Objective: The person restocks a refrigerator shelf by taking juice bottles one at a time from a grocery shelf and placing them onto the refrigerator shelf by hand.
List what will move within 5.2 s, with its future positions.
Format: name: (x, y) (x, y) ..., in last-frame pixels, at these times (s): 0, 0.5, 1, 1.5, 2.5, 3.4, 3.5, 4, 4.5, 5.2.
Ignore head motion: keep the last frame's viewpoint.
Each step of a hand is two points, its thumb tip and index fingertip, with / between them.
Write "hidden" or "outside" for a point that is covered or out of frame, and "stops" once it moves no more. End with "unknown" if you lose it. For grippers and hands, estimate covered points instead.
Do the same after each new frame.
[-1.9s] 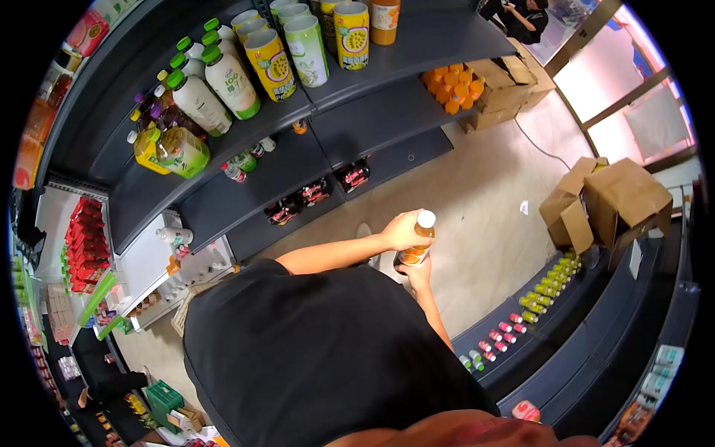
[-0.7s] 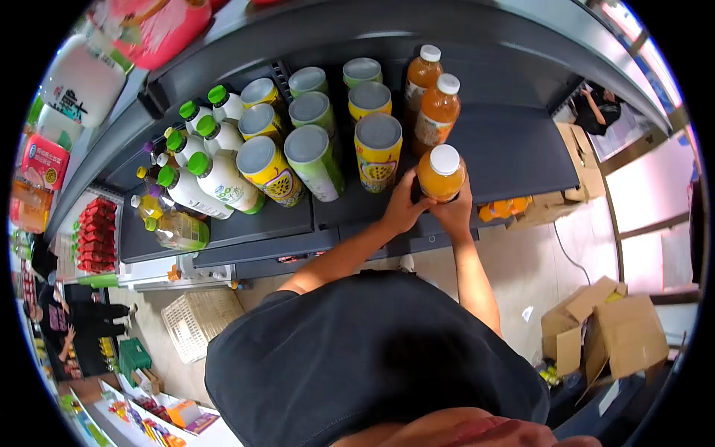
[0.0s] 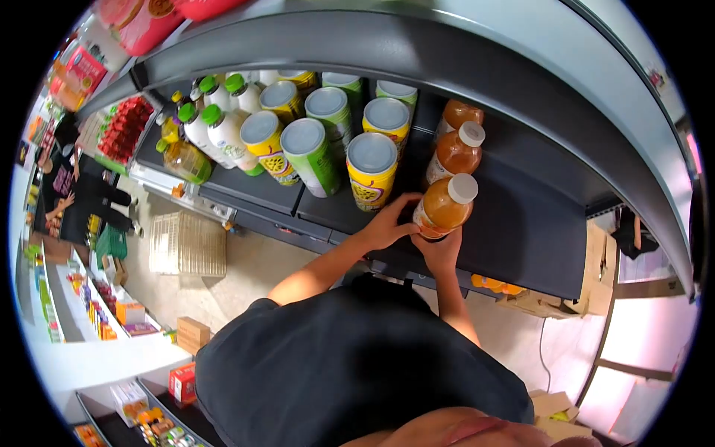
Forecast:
left hand: (422, 230)/(421, 197) (428, 236)/(427, 199) (433, 237)/(425, 196) (432, 236)/(426, 199) (378, 301)/(379, 293) (309, 385)/(310, 379) (282, 379)/(280, 372) (277, 417)/(281, 417) (251, 409)/(256, 406) (93, 426)/(89, 430)
right hand: (412, 231)/(445, 204) (422, 234)/(459, 207) (425, 232)/(457, 209) (431, 235)/(460, 212) (436, 234)/(440, 237) (323, 343)/(325, 343) (323, 349)/(325, 348) (247, 327)/(249, 327) (216, 362)/(219, 360) (113, 390)/(118, 391)

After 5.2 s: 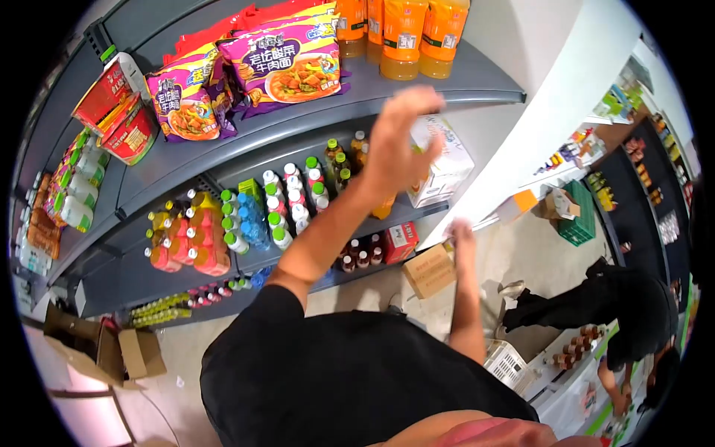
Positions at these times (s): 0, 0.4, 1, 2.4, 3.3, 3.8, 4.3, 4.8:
slim juice bottle with orange label: (402, 37) (398, 25) (408, 36) (331, 400) outside outside hidden hidden
left hand: (438, 132)/(439, 101) (435, 64)/(379, 19) (436, 89)/(410, 42) (348, 405)/(326, 402) (279, 441)/(272, 442) outside unknown
right hand: (460, 222)/(452, 225) (441, 75)/(442, 52) (427, 90)/(441, 60) (345, 406)/(330, 405) outside outside unknown

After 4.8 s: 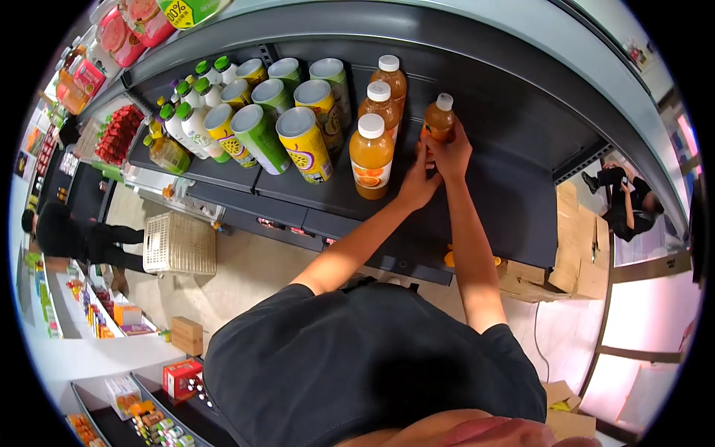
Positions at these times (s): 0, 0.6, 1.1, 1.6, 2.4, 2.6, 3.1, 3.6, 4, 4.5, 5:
left hand: (443, 175)/(422, 136) (439, 172)/(431, 140) (403, 290)/(411, 274) (329, 427)/(333, 429) (321, 412)/(320, 408) (277, 394)/(274, 388) (243, 403)/(245, 399) (185, 399)/(187, 398) (100, 401)/(98, 399) unknown
right hand: (428, 135)/(450, 114) (432, 133)/(447, 120) (435, 133)/(441, 134) (356, 314)/(355, 309) (317, 334)/(319, 332) (287, 331)/(288, 331) (228, 324)/(230, 326) (178, 355)/(178, 354) (119, 382)/(122, 382) unknown

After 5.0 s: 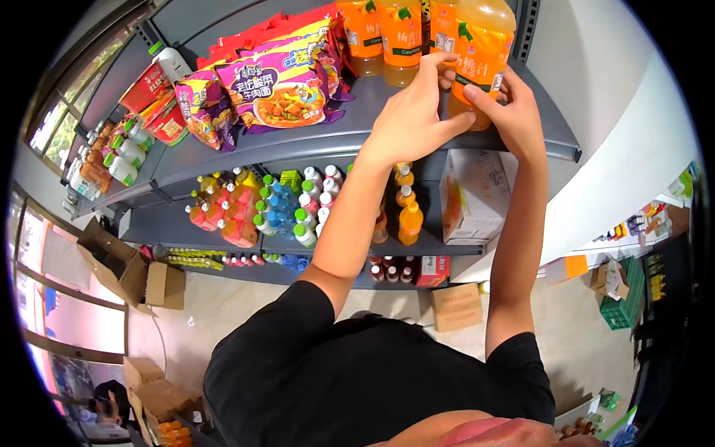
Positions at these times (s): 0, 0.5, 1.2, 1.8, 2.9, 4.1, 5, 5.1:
slim juice bottle with orange label: (480, 61) (530, 99) (294, 392) (270, 408) (180, 427) outside outside outside
left hand: (473, 121)/(446, 60) (490, 182)/(481, 135) (280, 385)/(281, 378) (258, 407)/(267, 403) (172, 426)/(173, 430) outside stops
right hand: (468, 85)/(472, 65) (496, 146)/(511, 128) (299, 402)/(298, 395) (271, 412)/(280, 409) (188, 425)/(191, 425) outside stops

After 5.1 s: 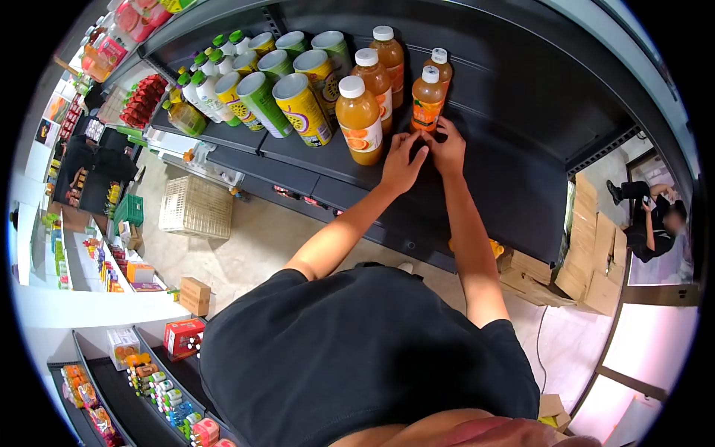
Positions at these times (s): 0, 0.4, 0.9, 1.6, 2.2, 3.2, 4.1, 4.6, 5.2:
left hand: (424, 149)/(419, 133) (380, 247)/(383, 243) (218, 380)/(220, 378) (207, 331)/(208, 324) (165, 325)/(165, 321) (71, 357)/(67, 365) (76, 361)/(78, 371) (74, 353)/(75, 364) (72, 352)/(71, 361)
right hand: (423, 133)/(439, 117) (431, 130)/(440, 117) (342, 259)/(340, 256) (262, 251)/(263, 249) (196, 290)/(197, 290) (139, 306)/(140, 308) (74, 364)/(73, 367) (73, 360)/(75, 364) (73, 357)/(74, 361)

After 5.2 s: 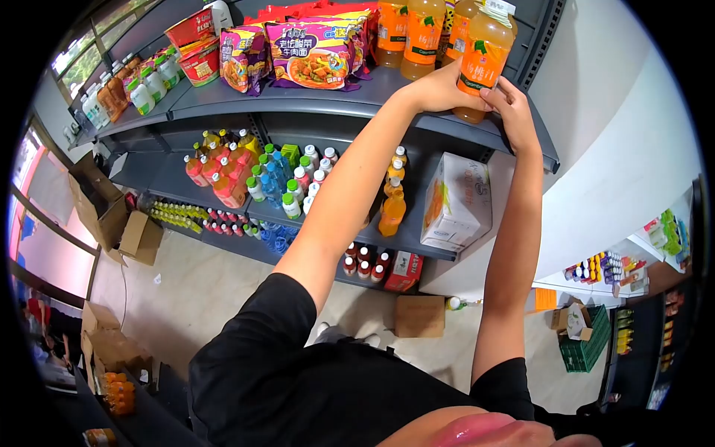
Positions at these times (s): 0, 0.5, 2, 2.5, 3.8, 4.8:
slim juice bottle with orange label: (483, 63) (489, 64) (174, 334) (151, 320) (84, 416) (91, 430)
left hand: (489, 111)/(487, 72) (492, 109)/(494, 82) (181, 346)/(169, 332) (162, 334)/(157, 329) (92, 408)/(92, 419) (126, 404)/(130, 409)
right hand: (482, 91)/(478, 83) (479, 89)/(479, 81) (176, 348)/(165, 333) (151, 333)/(145, 328) (89, 418)/(87, 418) (99, 427)/(95, 429)

